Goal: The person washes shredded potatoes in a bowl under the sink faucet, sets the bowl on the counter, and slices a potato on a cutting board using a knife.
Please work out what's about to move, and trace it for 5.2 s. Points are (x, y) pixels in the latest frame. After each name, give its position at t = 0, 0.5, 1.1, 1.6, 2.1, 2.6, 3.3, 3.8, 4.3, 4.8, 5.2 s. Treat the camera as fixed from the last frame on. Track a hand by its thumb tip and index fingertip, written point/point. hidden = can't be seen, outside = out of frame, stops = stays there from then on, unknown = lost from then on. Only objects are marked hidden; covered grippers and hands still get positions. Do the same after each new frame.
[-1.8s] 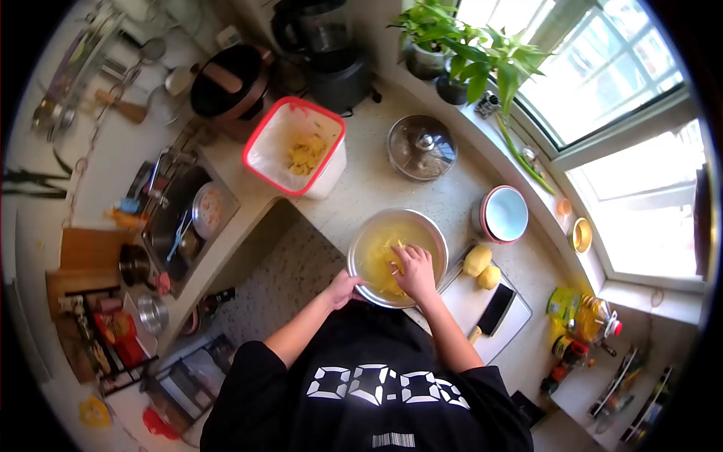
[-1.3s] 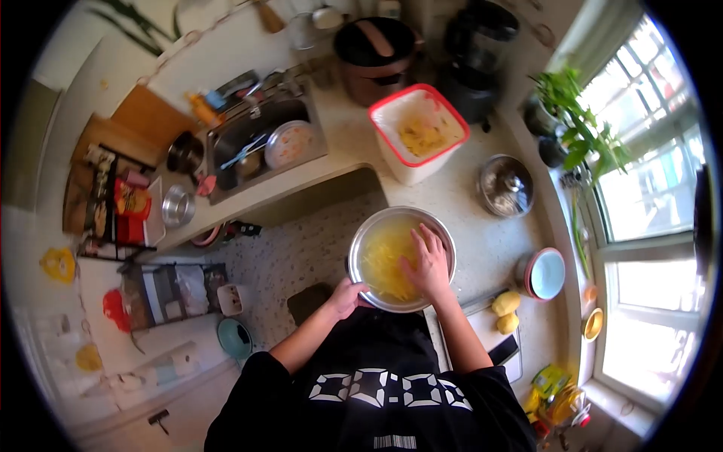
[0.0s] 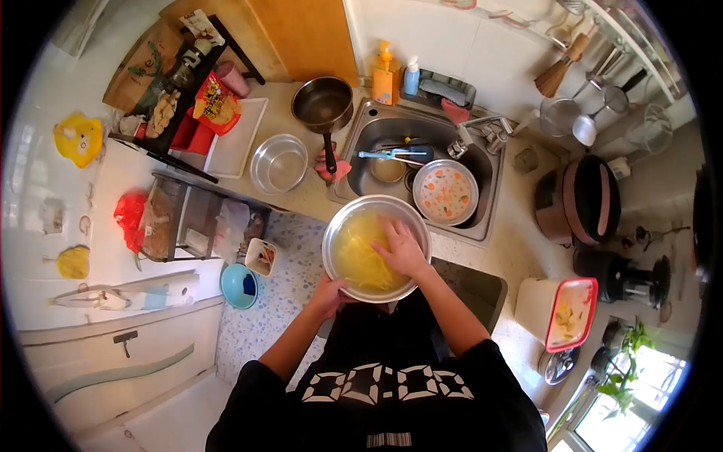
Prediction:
steel bowl of shredded potatoes: (376, 249) (378, 214) (374, 197) (371, 193) (373, 190) (373, 186) (374, 181) (378, 173) (380, 167) (380, 161) (382, 153)
left hand: (348, 282)/(346, 264) (360, 248)/(355, 234) (353, 225)/(351, 215) (351, 219)/(346, 208) (352, 215)/(347, 204) (353, 207)/(347, 196) (359, 199)/(348, 186) (360, 192)/(340, 169) (358, 186)/(341, 156) (362, 185)/(345, 147) (368, 177)/(354, 135)
right hand: (375, 244)/(383, 215) (375, 210)/(379, 192) (369, 197)/(371, 184) (365, 196)/(366, 179) (366, 193)/(366, 175) (364, 190)/(365, 169) (361, 187)/(367, 165) (360, 178)/(371, 156) (356, 174)/(378, 146) (355, 169)/(380, 140) (355, 162)/(381, 135)

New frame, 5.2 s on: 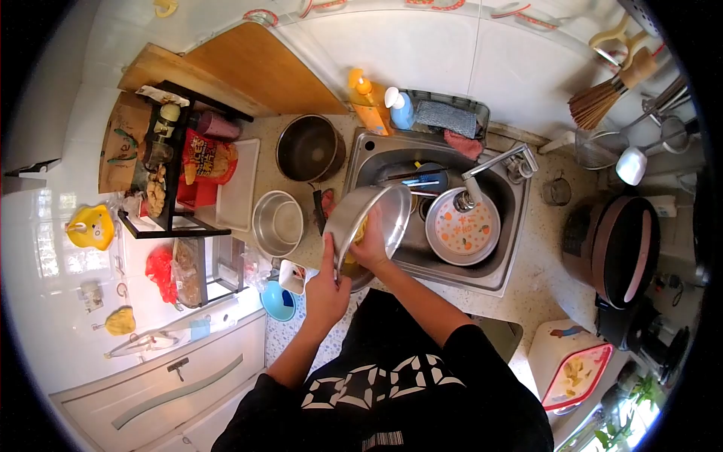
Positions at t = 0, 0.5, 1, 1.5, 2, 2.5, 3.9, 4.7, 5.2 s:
steel bowl of shredded potatoes: (366, 233) (365, 230) (368, 228) (407, 236) (441, 224) (447, 223) (446, 214) (447, 219) (451, 218)
left hand: (345, 278)/(323, 234) (345, 278)/(325, 231) (345, 278)/(327, 230) (376, 266)/(377, 253) (411, 248)/(411, 235) (416, 248)/(417, 236) (412, 238)/(415, 221) (411, 239)/(416, 225) (416, 237)/(420, 227)
right hand: (342, 237)/(369, 199) (340, 233)/(361, 199) (341, 232)/(364, 197) (401, 240)/(407, 213) (493, 201)/(500, 188) (490, 177)/(501, 158) (448, 245)/(447, 218) (445, 252)/(449, 222) (445, 229)/(455, 215)

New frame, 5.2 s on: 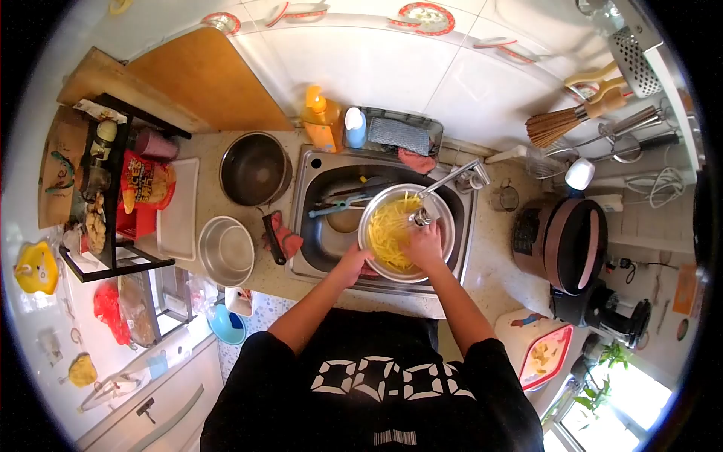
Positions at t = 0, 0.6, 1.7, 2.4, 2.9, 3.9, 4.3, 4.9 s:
right hand: (399, 244)/(407, 229) (402, 258)/(400, 243) (392, 244)/(417, 222) (384, 250)/(387, 216) (403, 244)/(416, 231) (408, 245)/(415, 233) (390, 242)/(397, 221) (440, 241)/(444, 219)

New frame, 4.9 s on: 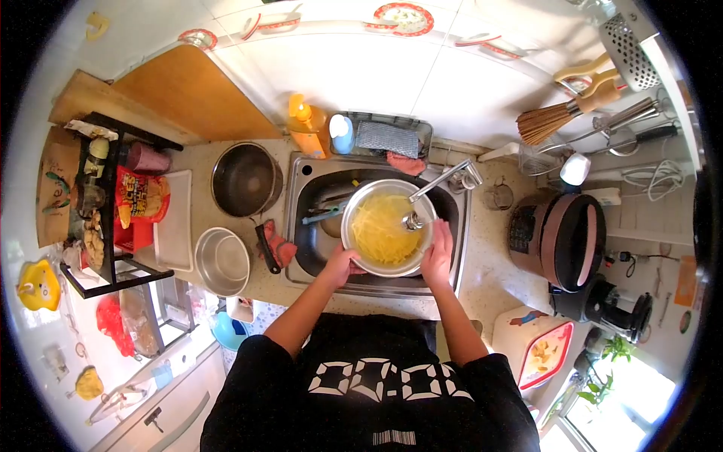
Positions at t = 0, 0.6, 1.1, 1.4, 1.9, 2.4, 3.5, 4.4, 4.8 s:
steel bowl of shredded potatoes: (390, 227) (385, 227) (388, 229) (378, 233) (380, 234) (381, 234) (376, 236) (386, 233) (387, 232)
left hand: (358, 255)/(359, 239) (354, 252)/(355, 236) (383, 245)/(381, 219) (395, 256)/(392, 216) (383, 226)/(379, 210) (382, 263)/(384, 222) (394, 250)/(401, 227) (345, 233)/(333, 207) (347, 250)/(357, 241)
right hand: (433, 244)/(436, 222) (412, 253)/(420, 233) (412, 257)/(423, 236) (406, 262)/(408, 245) (407, 263)/(411, 244) (409, 264)/(412, 244) (405, 263)/(410, 244) (413, 264)/(418, 243) (418, 263)/(419, 246)

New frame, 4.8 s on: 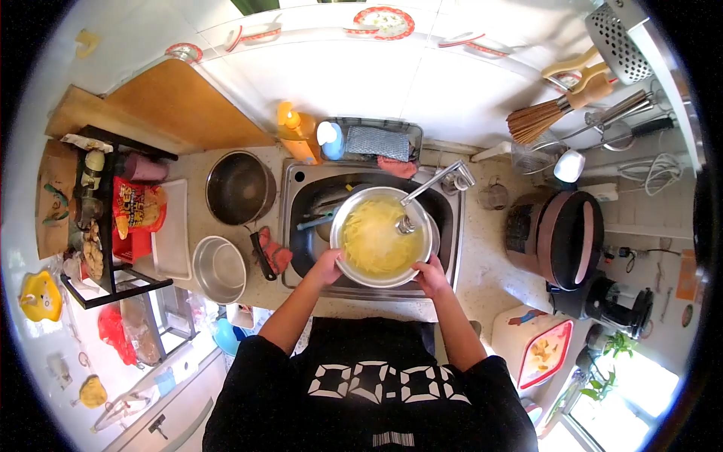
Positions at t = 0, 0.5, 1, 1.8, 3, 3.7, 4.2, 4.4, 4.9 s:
steel bowl of shredded potatoes: (381, 236) (372, 239) (368, 248) (359, 262) (360, 268) (361, 264) stops
left hand: (342, 255)/(352, 246) (336, 260)/(346, 249) (331, 268)/(342, 261) (324, 286)/(333, 272) (328, 293)/(333, 275) (329, 289)/(335, 274) (328, 289)/(328, 265) stops
right hand: (413, 266)/(413, 249) (425, 192)/(429, 167) (434, 219)/(434, 212) (344, 262)/(364, 227) (338, 268)/(354, 241) (340, 266)/(355, 242) (355, 254)/(362, 229) (351, 250)/(359, 224) (347, 253)/(358, 229)

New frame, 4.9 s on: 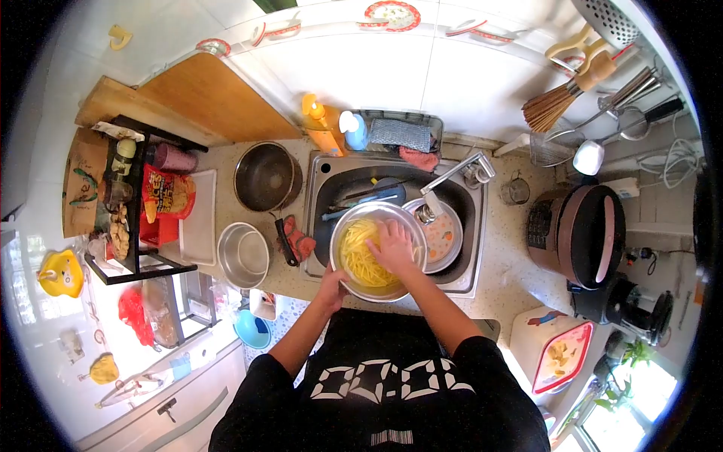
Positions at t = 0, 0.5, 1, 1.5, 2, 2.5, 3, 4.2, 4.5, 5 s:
steel bowl of shredded potatoes: (378, 251) (377, 250) (379, 249) (381, 251) (379, 251) (378, 249) (389, 242) (399, 233) stops
left hand: (346, 276)/(349, 257) (346, 274)/(346, 257) (346, 272)/(346, 251) (350, 274)/(349, 251) (350, 273)/(345, 248) (347, 271)/(346, 249) (354, 263)/(360, 247) (362, 255)/(370, 240) (366, 256)/(377, 246) (364, 253)/(375, 244)
right hand: (368, 241)/(380, 218) (367, 242)/(380, 219) (383, 260)/(393, 234) (389, 250)/(399, 229) (381, 251)/(392, 231) (379, 253)/(389, 231) (445, 234)/(448, 217) (404, 246)/(422, 222) (382, 250)/(390, 215) (413, 269)/(411, 241)

